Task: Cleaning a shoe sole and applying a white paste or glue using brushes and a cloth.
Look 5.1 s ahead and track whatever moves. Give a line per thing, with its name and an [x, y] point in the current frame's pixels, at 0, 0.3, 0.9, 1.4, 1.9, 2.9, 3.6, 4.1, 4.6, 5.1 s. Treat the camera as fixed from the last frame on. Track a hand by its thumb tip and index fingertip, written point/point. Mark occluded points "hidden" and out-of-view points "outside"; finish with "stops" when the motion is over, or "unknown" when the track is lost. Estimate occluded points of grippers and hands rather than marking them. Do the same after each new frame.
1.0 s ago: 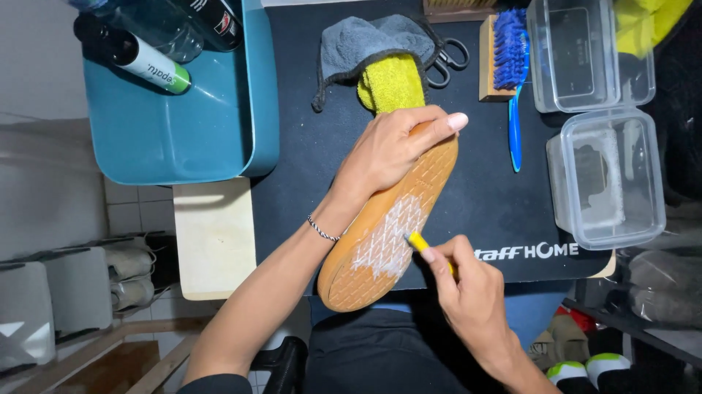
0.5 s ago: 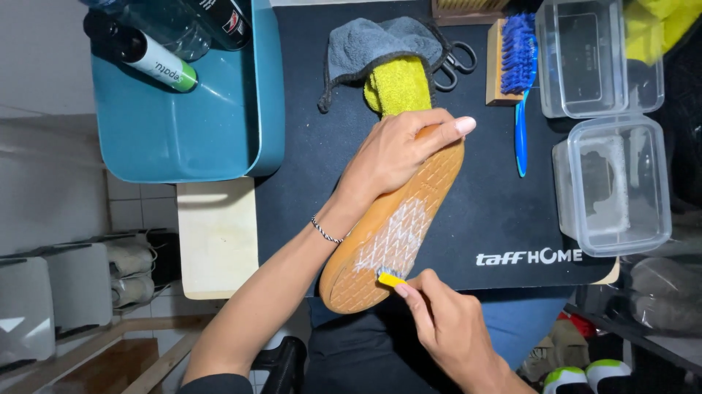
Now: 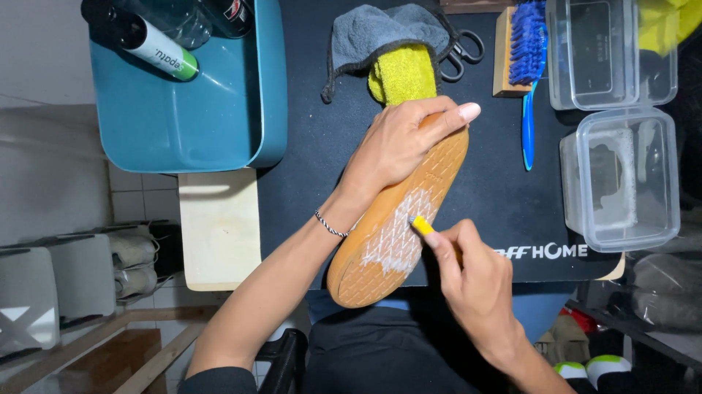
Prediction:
small yellow-handled brush: [441, 243] [433, 247] [433, 242] [407, 280] [468, 218] [423, 191] [424, 196] [426, 190] [472, 153] [413, 208]
left hand: [473, 110]/[453, 144] [474, 110]/[454, 143] [473, 109]/[453, 141] [474, 105]/[451, 140] [476, 113]/[453, 140] [478, 131]/[444, 151] [482, 129]/[443, 152] [470, 128]/[455, 149] [480, 128]/[448, 151] [487, 135]/[452, 156]
right hand: [434, 238]/[448, 254] [423, 244]/[433, 255] [425, 240]/[440, 251] [395, 277]/[406, 286] [424, 222]/[435, 221] [414, 202]/[389, 215] [409, 206]/[398, 226] [415, 195]/[414, 216] [423, 174]/[434, 183] [398, 220]/[388, 231]

